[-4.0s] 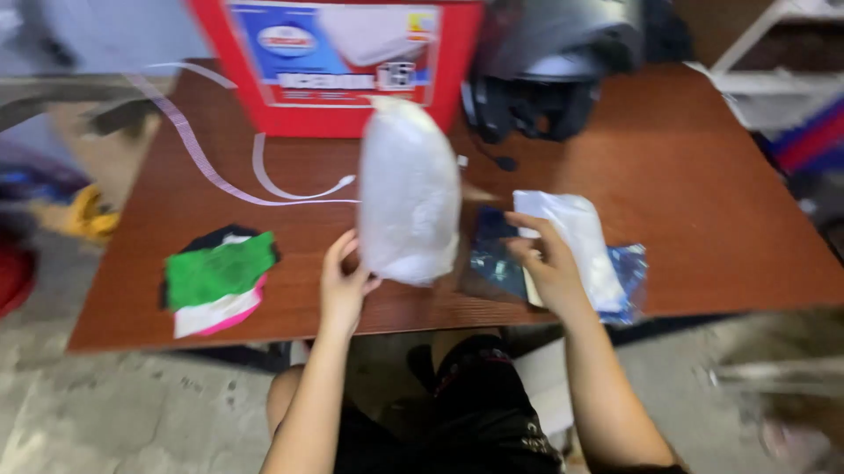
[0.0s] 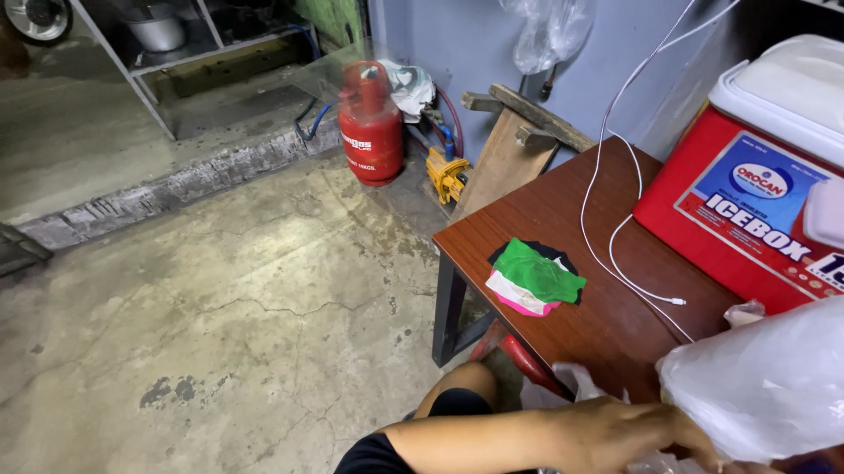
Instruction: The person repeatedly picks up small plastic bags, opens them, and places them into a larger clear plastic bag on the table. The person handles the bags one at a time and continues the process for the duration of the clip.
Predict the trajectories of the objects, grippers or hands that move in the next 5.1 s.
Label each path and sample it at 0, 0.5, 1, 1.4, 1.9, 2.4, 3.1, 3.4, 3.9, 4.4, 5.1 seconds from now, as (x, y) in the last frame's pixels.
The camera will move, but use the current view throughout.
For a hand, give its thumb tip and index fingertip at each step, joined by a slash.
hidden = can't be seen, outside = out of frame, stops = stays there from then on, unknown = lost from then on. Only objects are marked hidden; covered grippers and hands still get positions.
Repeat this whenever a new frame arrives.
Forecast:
clear plastic bag: (620, 441) (580, 413) outside outside outside outside (819, 400) (769, 383) (785, 386) stops
clear plastic bag: hidden hidden hidden hidden hidden hidden (666, 403) (624, 442) (624, 468) outside outside
left hand: outside/(711, 462) outside/(675, 468) (681, 469)/(687, 466) outside outside/(656, 468) (630, 470)/(635, 463) (795, 296)/(787, 310) (669, 359)/(677, 372) (650, 389)/(652, 359) (666, 455)/(690, 463) outside/(704, 470)

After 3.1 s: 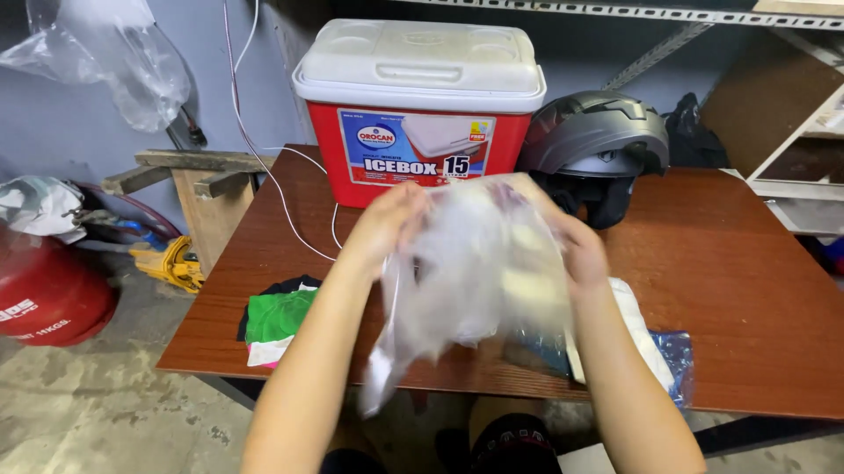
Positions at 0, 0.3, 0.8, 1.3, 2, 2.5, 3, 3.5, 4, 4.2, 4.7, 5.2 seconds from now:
clear plastic bag: (385, 362) (420, 387) (424, 412) (449, 396) (473, 394) (513, 371) (476, 225) (465, 255) (466, 246) stops
clear plastic bag: hidden hidden hidden hidden hidden hidden hidden hidden (594, 326) (576, 339) (518, 332) (481, 389)
left hand: (421, 209)/(426, 220) (422, 288)/(432, 293) (423, 322)/(411, 300) (438, 375)/(450, 368) (454, 383)/(461, 363) (432, 364)/(441, 369) (423, 237)/(433, 195) (428, 330)/(408, 296) (497, 385)/(504, 377) (552, 372)/(552, 342) (466, 337)/(462, 330) (447, 378)/(430, 321)
right hand: (558, 248)/(558, 255) (496, 291)/(492, 270) (496, 328)/(521, 285) (460, 384)/(465, 377) (485, 366)/(468, 359) (530, 359)/(525, 335) (522, 250)/(508, 196) (522, 334)/(523, 300) (614, 347)/(613, 345) (574, 354)/(564, 338) (568, 360)/(570, 331) (469, 351)/(467, 343)

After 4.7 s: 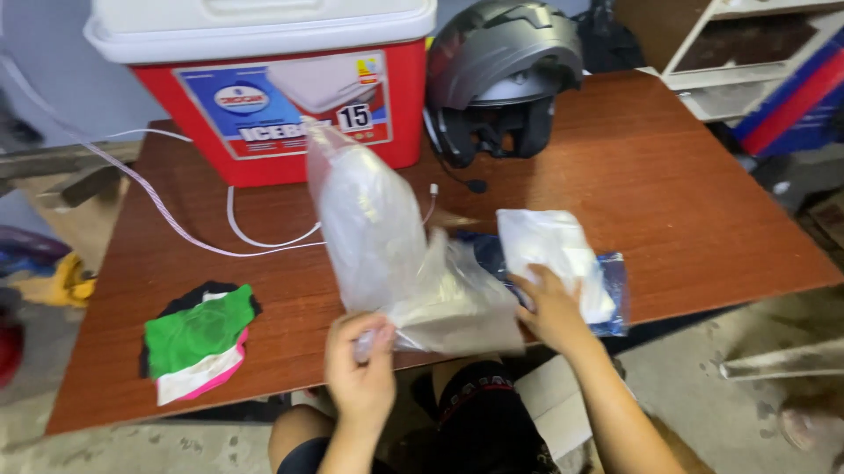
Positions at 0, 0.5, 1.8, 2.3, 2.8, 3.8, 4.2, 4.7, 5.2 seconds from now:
clear plastic bag: (446, 305) (408, 385) (347, 454) (353, 445) (349, 438) (367, 246) (359, 236) stops
clear plastic bag: hidden hidden hidden hidden hidden hidden (341, 298) (295, 360) outside
left hand: (388, 328)/(382, 321) (372, 382)/(340, 324) (351, 378)/(361, 369) (329, 385)/(343, 353) (334, 399)/(337, 388) (346, 269)/(333, 241) (306, 315)/(302, 310) (261, 409)/(254, 400) (177, 456)/(152, 450)
right hand: (510, 308)/(509, 278) (390, 347)/(386, 339) (400, 340)/(370, 322) (396, 347)/(390, 337) (432, 319)/(413, 329) (427, 248)/(432, 253) (431, 305)/(433, 243) (332, 427)/(308, 367) outside

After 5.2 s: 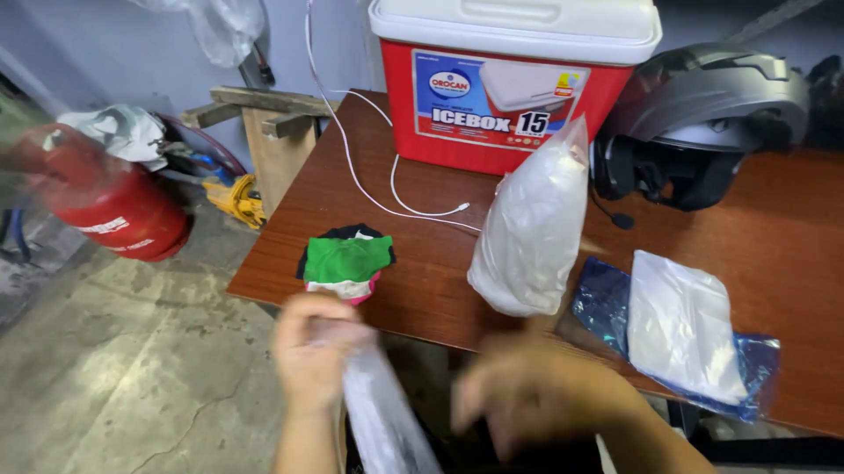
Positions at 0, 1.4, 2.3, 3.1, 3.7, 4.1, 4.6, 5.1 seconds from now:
clear plastic bag: (382, 411) (496, 382) (404, 341) (416, 333) (456, 328) (530, 340) (571, 180) (524, 228)
left hand: (362, 331)/(348, 319) (484, 388)/(467, 325) (457, 342)/(440, 361) (459, 324)/(473, 305) (489, 343)/(493, 340) (432, 302)/(433, 298) (476, 197)/(506, 125) (474, 270)/(472, 242)
right hand: (487, 424)/(466, 424) (502, 330)/(521, 333) (458, 357)/(457, 318) (494, 329)/(492, 292) (525, 337)/(506, 314) (609, 310)/(611, 306) (632, 207)/(593, 178) (547, 283)/(555, 258)

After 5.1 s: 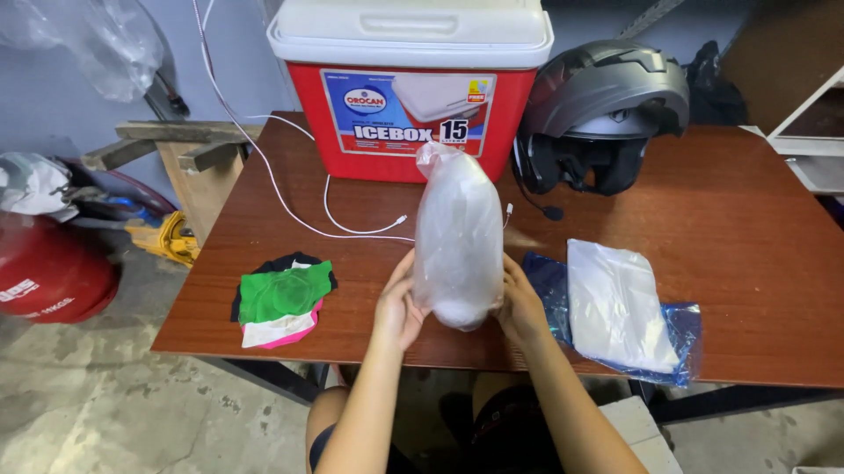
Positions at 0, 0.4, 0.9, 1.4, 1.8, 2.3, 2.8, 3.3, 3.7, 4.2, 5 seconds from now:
clear plastic bag: hidden (625, 301) (635, 294) (578, 292) (525, 363) (411, 360) (397, 384) (381, 437) (397, 399) (455, 414) (454, 239)
left hand: (419, 281)/(415, 252) (423, 323)/(416, 292) (612, 347)/(624, 328) (529, 300)/(532, 289) (490, 336)/(469, 306) (413, 347)/(392, 369) (407, 366)/(379, 379) (415, 367)/(419, 335) (379, 355)/(386, 351) (398, 400)/(418, 377) (408, 278)/(405, 263)
right hand: (493, 282)/(498, 256) (508, 337)/(516, 289) (643, 334)/(643, 338) (563, 348)/(565, 315) (514, 407)/(525, 318) (438, 382)/(432, 334) (431, 348)/(422, 333) (429, 344)/(419, 316) (472, 316)/(455, 322) (539, 371)/(528, 380) (491, 300)/(506, 256)

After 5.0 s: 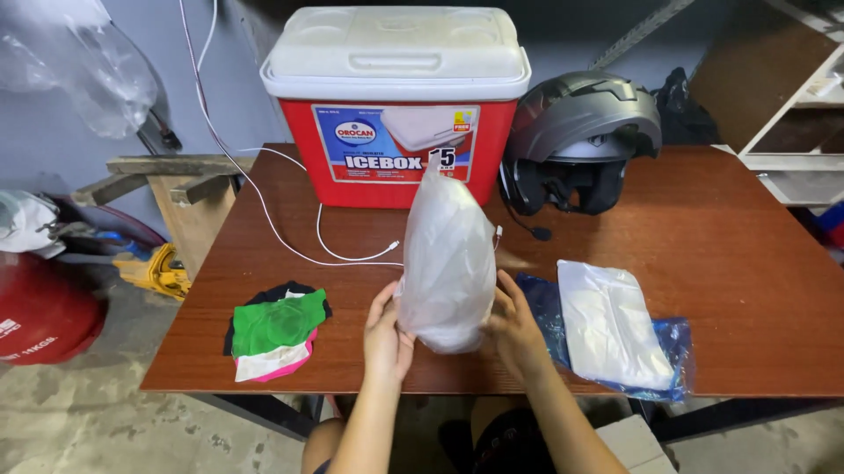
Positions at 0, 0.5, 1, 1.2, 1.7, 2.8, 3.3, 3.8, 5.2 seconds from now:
clear plastic bag: hidden (356, 300) (401, 415) (420, 411) (432, 447) (414, 438) (443, 441) (450, 214) (438, 262)
clear plastic bag: hidden hidden hidden hidden hidden hidden (616, 335) (616, 335) (607, 316)
left hand: (402, 301)/(399, 285) (320, 336)/(305, 329) (392, 425)/(395, 405) (376, 382)/(377, 368) (390, 378)/(403, 373) (429, 404)/(436, 400) (386, 421)/(383, 404) (398, 242)/(407, 188) (591, 372)/(590, 342)
right hand: (486, 319)/(499, 274) (483, 334)/(493, 289) (414, 449)/(390, 392) (442, 395)/(455, 407) (464, 372)/(456, 329) (447, 392)/(461, 355) (525, 393)/(537, 404) (530, 219)/(514, 166) (627, 339)/(622, 341)

